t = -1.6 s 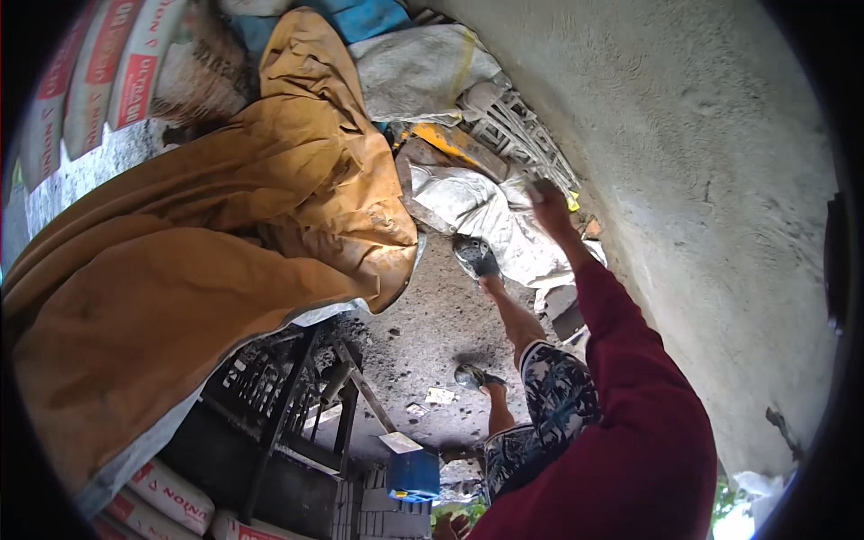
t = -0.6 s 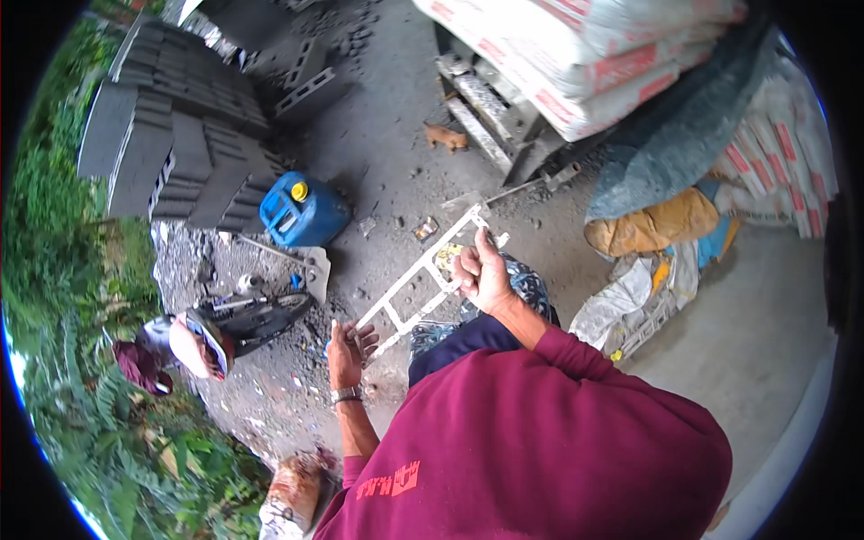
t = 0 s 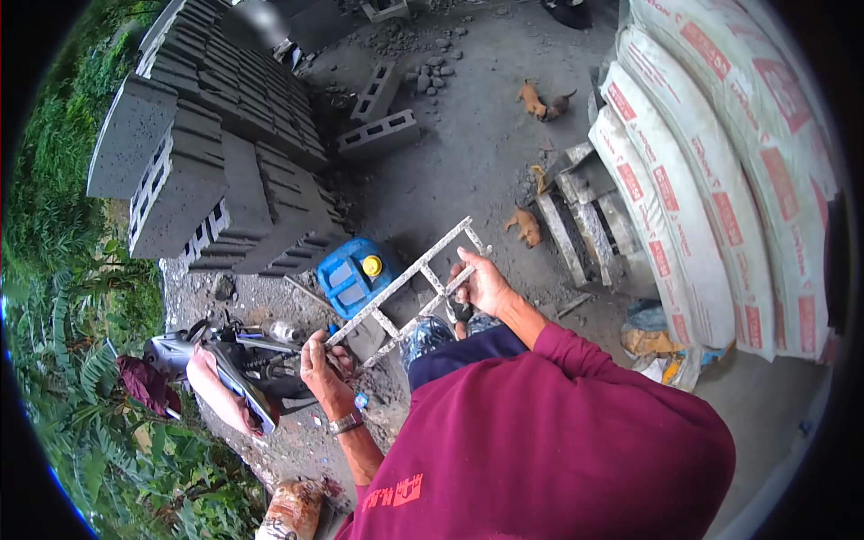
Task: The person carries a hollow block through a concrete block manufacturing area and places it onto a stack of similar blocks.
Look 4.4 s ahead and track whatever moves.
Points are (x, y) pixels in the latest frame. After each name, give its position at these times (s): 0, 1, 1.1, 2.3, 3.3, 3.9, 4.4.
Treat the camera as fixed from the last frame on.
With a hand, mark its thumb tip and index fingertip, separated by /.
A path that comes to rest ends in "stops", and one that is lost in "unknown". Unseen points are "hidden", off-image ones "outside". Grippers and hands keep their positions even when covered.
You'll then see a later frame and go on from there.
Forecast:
ladder-shaped metal frame: (409, 297) (490, 9) (502, 2) outside (743, 28) (756, 37) (763, 40)
left hand: (313, 340)/(324, 334) outside outside outside (740, 14)/(741, 18) (751, 20)/(750, 23) unknown
right hand: (464, 248)/(460, 271) (536, 36)/(529, 38) (545, 29)/(538, 29) (668, 5)/(669, 9) (746, 34)/(741, 40) (757, 41)/(756, 48) unknown

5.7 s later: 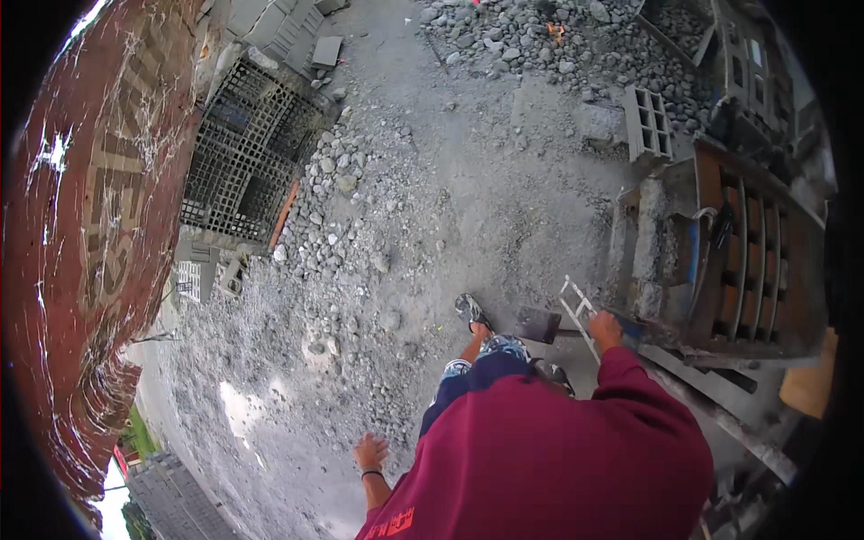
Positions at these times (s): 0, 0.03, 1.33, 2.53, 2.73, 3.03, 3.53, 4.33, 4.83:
ladder-shaped metal frame: (585, 320) (579, 314) (498, 52) outside outside outside outside outside outside
left hand: (368, 432)/(373, 434) (350, 415)/(356, 417) (342, 98)/(343, 105) (336, 20)/(339, 23) (322, 6)/(325, 8) outside outside stops
right hand: (590, 314)/(598, 319) (587, 314)/(596, 318) (503, 53)/(513, 59) outside outside outside outside outside outside

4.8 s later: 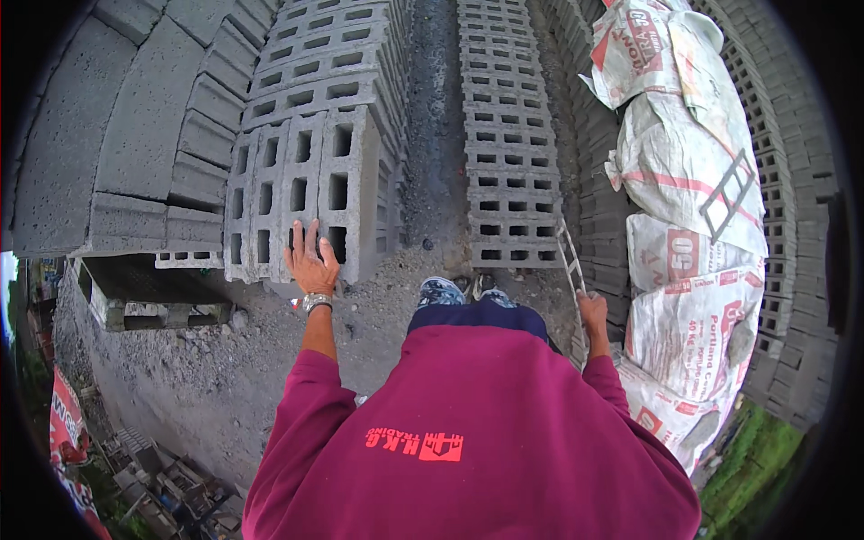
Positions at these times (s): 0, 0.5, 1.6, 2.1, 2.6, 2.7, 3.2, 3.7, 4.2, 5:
ladder-shaped metal frame: (572, 277) hidden (554, 252) (517, 121) (555, 22) (554, 2) outside outside hidden hidden
left hand: (322, 242)/(313, 225) (306, 246)/(297, 228) (322, 245)/(314, 230) (297, 227)/(296, 230) (368, 52)/(348, 49) (378, 58)/(352, 54) (363, 57)/(348, 71) (410, 19)/(416, 28) outside outside
right hand: (578, 293)/(582, 304) (545, 367)/(550, 370) (560, 263)/(571, 270) (541, 134)/(552, 142) (569, 27)/(571, 41) (570, 11)/(572, 24) outside outside unknown

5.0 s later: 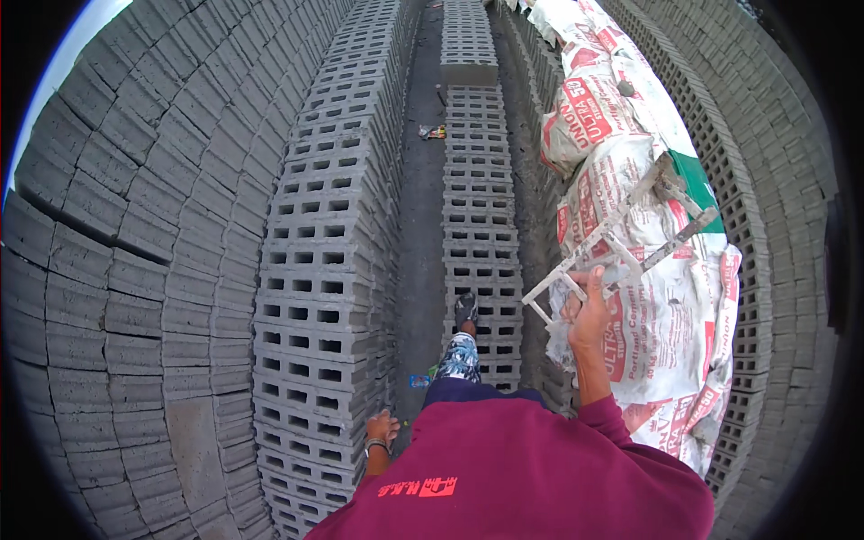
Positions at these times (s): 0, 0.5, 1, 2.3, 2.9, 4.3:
ladder-shaped metal frame: (618, 247) (615, 130) (562, 39) outside outside outside
left hand: (385, 410)/(390, 414) (400, 209)/(400, 218) (407, 169)/(410, 177) (436, 20)/(435, 26) outside outside
right hand: (601, 271)/(570, 283) (607, 141)/(589, 156) (558, 42)/(545, 55) outside outside outside

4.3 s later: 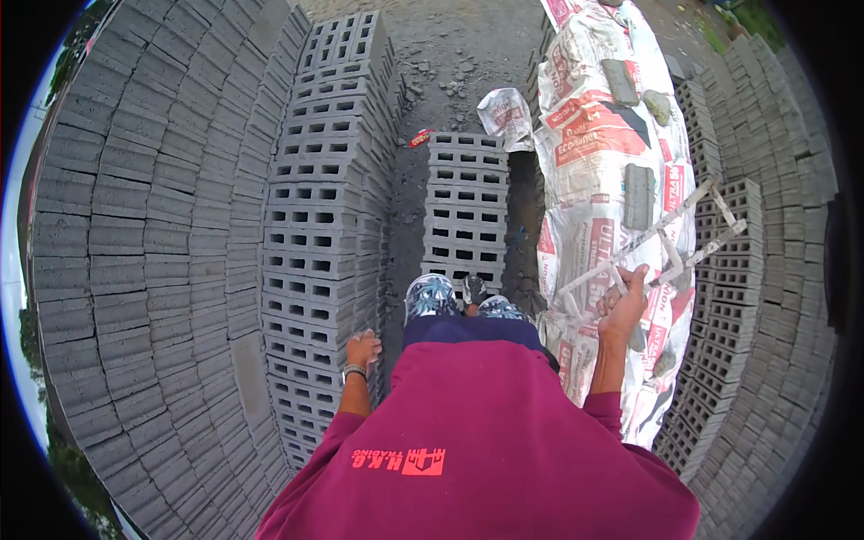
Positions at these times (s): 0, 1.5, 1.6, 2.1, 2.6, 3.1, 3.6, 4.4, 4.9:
ladder-shaped metal frame: (651, 254) outside (395, 18) (394, 47) (393, 84) (407, 132) (413, 143) (459, 157) (462, 155)
left hand: (373, 330)/(377, 334) (376, 153)/(375, 163) (403, 149)/(404, 158) (480, 122)/(483, 125) (493, 105)/(496, 107) (442, 124)/(448, 129) (429, 141)/(436, 142) stops
right hand: (648, 268)/(616, 273) outside/(416, 7) (406, 15)/(414, 20) (399, 35)/(404, 37) (400, 70)/(405, 72) (417, 120)/(420, 117) (423, 141)/(426, 138) (467, 154)/(468, 151) (465, 156)/(467, 150)

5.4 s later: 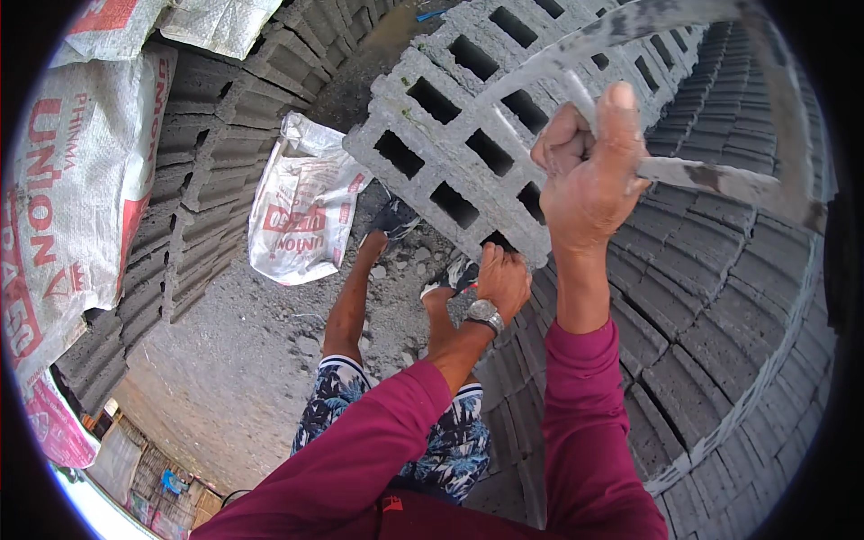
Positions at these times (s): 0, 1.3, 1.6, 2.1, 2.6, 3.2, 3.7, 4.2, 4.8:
ladder-shaped metal frame: (648, 108) (559, 115) (552, 288) (519, 288) (490, 298) (639, 217) (682, 232) (642, 160) (659, 150)
left hand: (529, 277)/(515, 267) (529, 275)/(517, 261) (515, 296)/(503, 281) (511, 289)/(497, 276) (518, 285)/(501, 276) (527, 278)/(509, 264) stops
right hand: (605, 93)/(552, 132) (572, 161)/(585, 219) (543, 317)/(573, 325) (536, 329)/(559, 333) (530, 328)/(551, 328) (629, 252)/(603, 287) (637, 231)/(606, 256) (594, 211)/(576, 243) (594, 202)/(573, 236)

